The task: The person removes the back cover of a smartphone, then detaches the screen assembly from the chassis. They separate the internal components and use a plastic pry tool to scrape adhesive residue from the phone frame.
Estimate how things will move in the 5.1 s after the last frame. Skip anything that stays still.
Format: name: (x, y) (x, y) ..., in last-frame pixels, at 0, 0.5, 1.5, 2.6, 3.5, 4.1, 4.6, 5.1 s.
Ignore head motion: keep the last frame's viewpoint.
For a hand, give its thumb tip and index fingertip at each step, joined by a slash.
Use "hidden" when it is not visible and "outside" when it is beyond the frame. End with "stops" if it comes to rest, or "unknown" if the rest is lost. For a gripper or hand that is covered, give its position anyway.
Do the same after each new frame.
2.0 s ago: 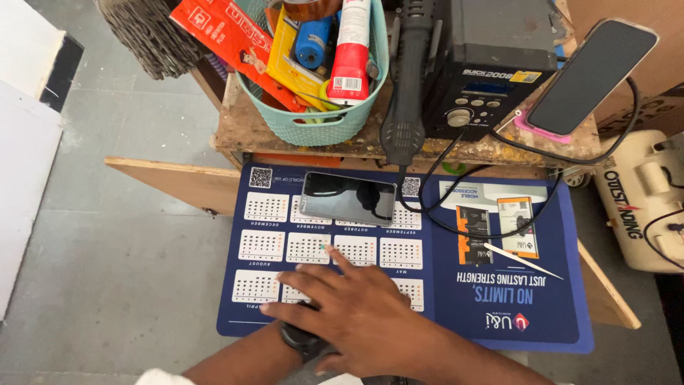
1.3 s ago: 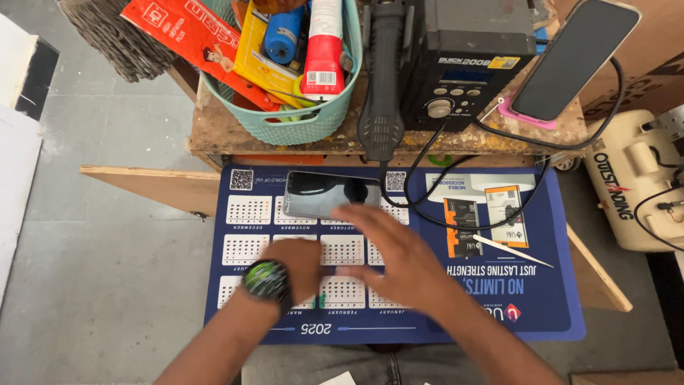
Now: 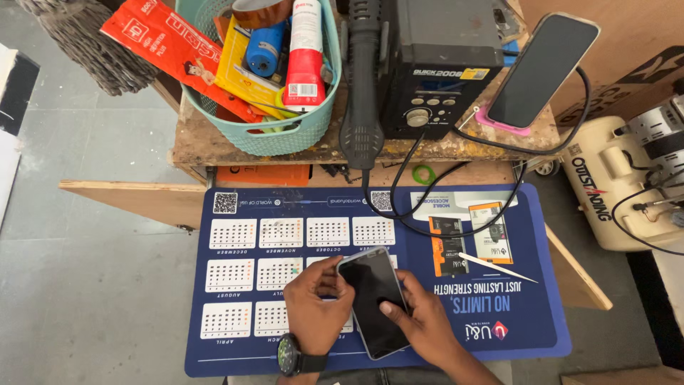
light blue smartphone: (375, 303) (382, 313) (385, 313) (397, 315) (270, 344) (364, 321) (382, 326) (370, 323)
lavender phone case: (375, 303) (381, 312) (385, 311) (383, 278) (314, 233) (307, 231) stops
left hand: (345, 282)/(340, 255) (347, 280)/(351, 267) (371, 299)/(357, 265) (389, 341)/(373, 315) (242, 302)/(311, 268) (380, 338)/(350, 275) (345, 346)/(346, 324) (352, 334)/(329, 302)
right hand: (382, 306)/(388, 281) (389, 318)/(381, 278) (401, 263)/(396, 251) (409, 251)/(403, 238) (356, 250)/(353, 223) (386, 325)/(376, 299) (425, 324)/(427, 315) (413, 334)/(409, 320)

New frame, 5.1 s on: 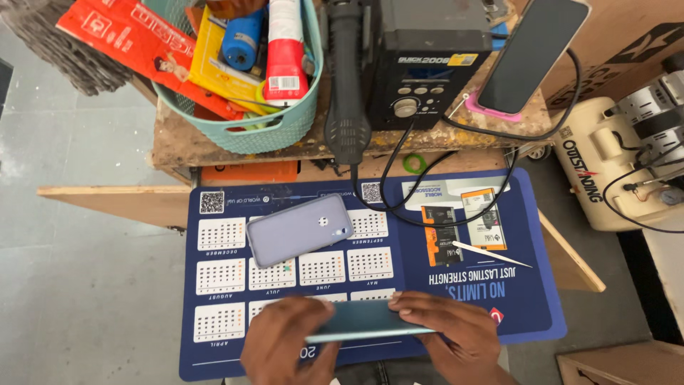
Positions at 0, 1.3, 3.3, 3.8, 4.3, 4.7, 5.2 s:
light blue smartphone: (366, 320) hidden hidden hidden hidden (365, 262) (366, 269)
green string with SIM ejector pin: hidden hidden outside outside outside (515, 270) (530, 269)
left hand: (349, 329)/(324, 300) (346, 264)/(307, 238) unknown
right hand: (410, 326)/(406, 312) (364, 302)/(350, 286) outside outside (625, 298)/(585, 293) (429, 269)/(417, 263) (445, 270)/(443, 261)

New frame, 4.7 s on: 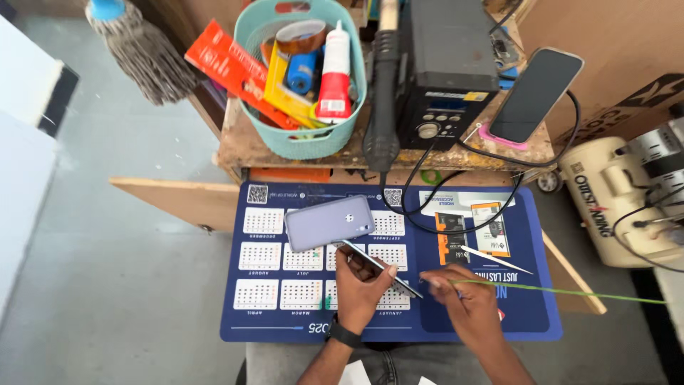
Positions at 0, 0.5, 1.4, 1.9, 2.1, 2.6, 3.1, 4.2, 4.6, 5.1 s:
light blue smartphone: (379, 268) (380, 274) (381, 277) (374, 272) (371, 270) (357, 268) (347, 265) (315, 284) (320, 283) (360, 278)
green string with SIM ejector pin: (518, 286) (532, 287) (521, 324) (515, 327) (515, 315) hidden hidden hidden hidden hidden
left hand: (395, 266)/(364, 244) (394, 277)/(365, 258) (397, 279)/(366, 260) (397, 278)/(366, 258) (398, 274)/(365, 251) (389, 269)/(338, 248) (376, 267)/(328, 243) (329, 282)/(303, 254) (337, 283)/(305, 243) (329, 288)/(325, 275)
right hand: (438, 279)/(428, 273) (453, 281)/(451, 273) (428, 297)/(425, 289) (423, 301)/(413, 294) (431, 294)/(425, 288) (536, 265)/(533, 253) (381, 295)/(377, 291) (353, 232)/(349, 223) (375, 301)/(366, 278) (411, 281)/(412, 256)

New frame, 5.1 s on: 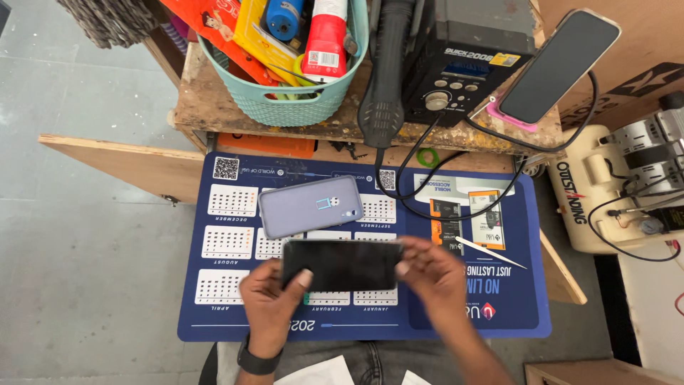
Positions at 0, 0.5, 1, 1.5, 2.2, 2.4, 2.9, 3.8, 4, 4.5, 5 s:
light blue smartphone: (342, 265) (400, 298) (376, 282) (373, 282) (367, 289) (368, 296) (379, 312) (382, 316) (381, 315) (349, 300) (341, 308)
left hand: (308, 275)/(304, 261) (391, 297)/(419, 287) (389, 317)/(380, 253) (381, 323)/(377, 262) (381, 326)/(368, 259) (384, 328)/(369, 262) (394, 334)/(373, 269) (397, 340)/(377, 277) (397, 338)/(374, 275) (364, 329)/(333, 265) (350, 344)/(321, 277)
right hand: (397, 270)/(398, 243) (420, 251)/(414, 240) (394, 305)/(387, 245) (389, 318)/(379, 255) (385, 329)/(377, 284) (388, 335)/(380, 276) (404, 341)/(411, 268) (418, 340)/(427, 265) (413, 345)/(422, 263) (400, 343)/(402, 251) (396, 349)/(413, 252)

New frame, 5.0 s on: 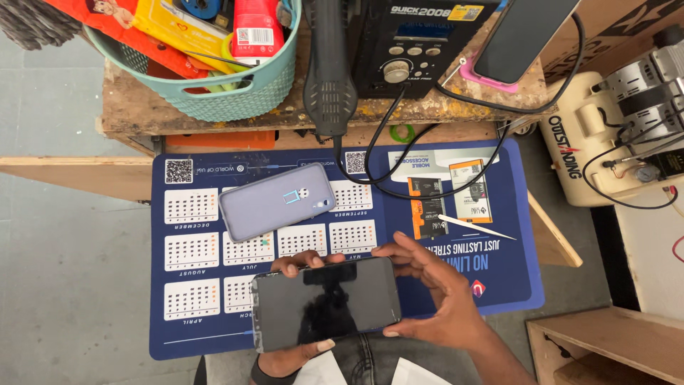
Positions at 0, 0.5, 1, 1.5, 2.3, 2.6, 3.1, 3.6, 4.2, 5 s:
light blue smartphone: (326, 303) (326, 314) (322, 316) (326, 321) (332, 325) (336, 327) (365, 311) (375, 296) stops
left hand: (338, 339)/(302, 273) (352, 349)/(319, 271) (342, 364)/(326, 271) (329, 360)/(324, 272) (348, 372)/(345, 281) (336, 365)/(350, 286) (335, 301)/(324, 263) (387, 305)/(369, 251) (387, 309)/(365, 257) (379, 287)/(361, 251)
right hand: (387, 336)/(397, 234) (377, 338)/(370, 252) (381, 347)/(379, 274) (382, 346)/(380, 277) (373, 338)/(372, 271) (382, 340)/(375, 295) (399, 323)/(395, 286) (411, 315)/(404, 288) (409, 315)/(399, 284) (397, 316)/(382, 271)

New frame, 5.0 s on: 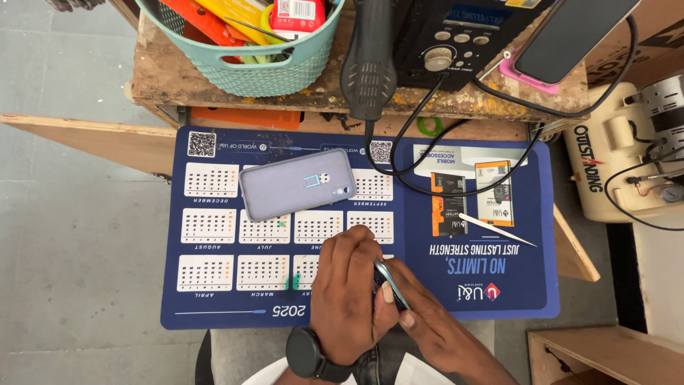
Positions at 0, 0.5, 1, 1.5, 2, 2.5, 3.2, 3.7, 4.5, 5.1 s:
light blue smartphone: (390, 287) (386, 282) (382, 285) (383, 268) (380, 266) (397, 265) (414, 281) (408, 282) (395, 289) (408, 284)
left hand: (392, 280)/(376, 242) (386, 272)/(374, 243) (369, 283)/(377, 265) (367, 270)/(379, 246) (351, 229)/(352, 223) (410, 299)/(380, 223) (430, 318)/(410, 267) (426, 315)/(398, 267) (366, 264)/(414, 244) (379, 287)/(417, 236)
right hand: (404, 311)/(391, 265) (398, 309)/(381, 263) (390, 309)/(376, 254) (401, 303)/(385, 253) (406, 303)/(384, 261) (406, 305)/(402, 253) (437, 318)/(452, 260) (445, 305)/(435, 275) (412, 303)/(410, 289) (401, 310)/(404, 300)

